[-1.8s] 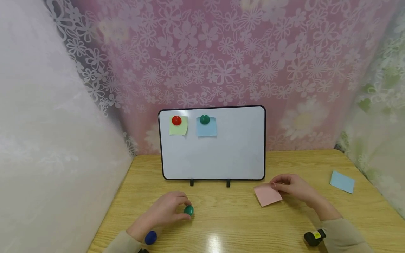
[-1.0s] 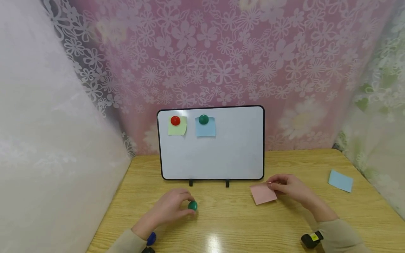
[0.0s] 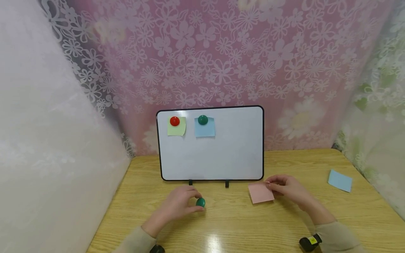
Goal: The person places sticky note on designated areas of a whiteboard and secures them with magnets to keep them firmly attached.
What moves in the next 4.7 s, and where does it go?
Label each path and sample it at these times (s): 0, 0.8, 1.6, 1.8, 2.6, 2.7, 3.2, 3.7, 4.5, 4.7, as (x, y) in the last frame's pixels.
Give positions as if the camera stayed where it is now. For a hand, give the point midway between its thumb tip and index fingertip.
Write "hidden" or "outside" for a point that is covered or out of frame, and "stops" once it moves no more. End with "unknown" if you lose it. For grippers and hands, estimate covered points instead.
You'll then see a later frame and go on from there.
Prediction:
green round magnet: (201, 203) (215, 204) (215, 202) (214, 202) (220, 185) (220, 182) (227, 177) (228, 165) (226, 147) (227, 143)
pink sticky note: (261, 193) (256, 190) (251, 192) (251, 190) (249, 174) (249, 170) (245, 164) (243, 162) (240, 151) (240, 146)
left hand: (207, 205) (221, 205) (221, 204) (221, 204) (226, 187) (227, 185) (232, 179) (233, 167) (232, 149) (232, 145)
right hand: (270, 183) (265, 181) (260, 183) (260, 182) (260, 167) (260, 164) (256, 158) (254, 155) (253, 145) (252, 141)

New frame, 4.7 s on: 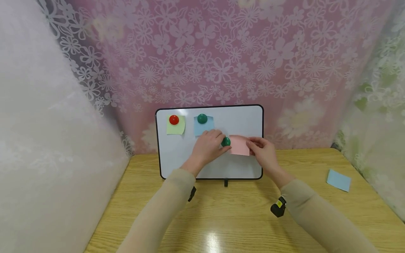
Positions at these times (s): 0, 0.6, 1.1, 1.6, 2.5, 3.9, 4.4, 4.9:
green round magnet: (226, 142) (229, 134) (233, 127) (234, 123) (234, 120) stops
pink sticky note: (239, 145) (240, 139) (240, 130) stops
left hand: (232, 144) (234, 135) (238, 129) (238, 123) (238, 121) stops
right hand: (251, 140) (250, 133) (250, 124) (249, 121) stops

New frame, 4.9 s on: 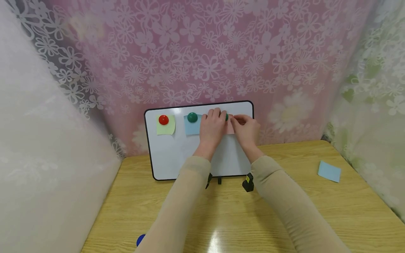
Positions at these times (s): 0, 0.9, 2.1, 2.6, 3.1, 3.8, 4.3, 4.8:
left hand: (228, 116) (228, 122) (235, 139) (231, 164) (218, 181) (192, 192) (177, 200) (167, 214)
right hand: (237, 117) (243, 119) (252, 131) (252, 145) (262, 159) (302, 161) (321, 162) (329, 163)

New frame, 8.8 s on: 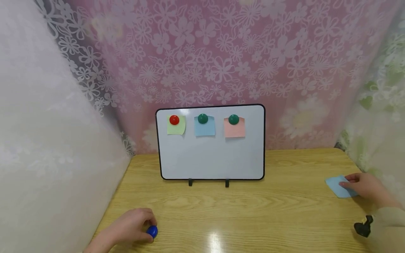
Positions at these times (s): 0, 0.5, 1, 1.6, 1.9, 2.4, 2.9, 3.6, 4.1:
blue round magnet: (153, 231) (153, 227) (156, 223) (159, 220) (160, 219) (162, 217) (163, 216) (166, 214) (170, 212)
blue sticky note: hidden (342, 190) (337, 188) (332, 185) (327, 184) (314, 186) (304, 186) (290, 187) (277, 186)
left hand: (160, 233) (160, 228) (163, 225) (166, 222) (166, 220) (169, 219) (170, 218) (173, 217) (176, 214)

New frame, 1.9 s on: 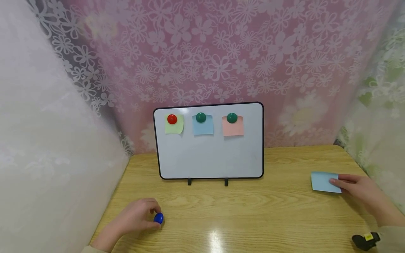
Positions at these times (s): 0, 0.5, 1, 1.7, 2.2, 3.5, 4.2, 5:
blue round magnet: (159, 219) (161, 216) (162, 215) (165, 214) (169, 211) (187, 193) (199, 174) (201, 164)
blue sticky note: (326, 182) (314, 183) (303, 184) (289, 185) (276, 185) (226, 171) (211, 168) (209, 165)
left hand: (165, 220) (167, 219) (169, 218) (172, 216) (175, 214) (193, 195) (205, 176) (207, 164)
right hand: (339, 176) (326, 177) (315, 178) (300, 179) (287, 178) (237, 166) (220, 161) (219, 159)

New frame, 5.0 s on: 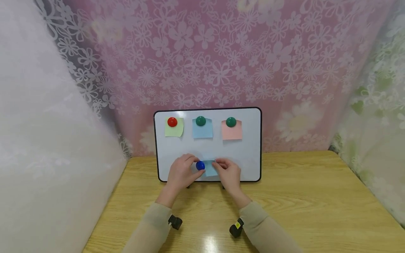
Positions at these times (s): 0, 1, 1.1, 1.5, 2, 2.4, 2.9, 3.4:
blue round magnet: (201, 166) (201, 164) (201, 163) (203, 162) (204, 161) stops
left hand: (206, 167) (207, 164) (207, 164) (209, 162) (210, 161) stops

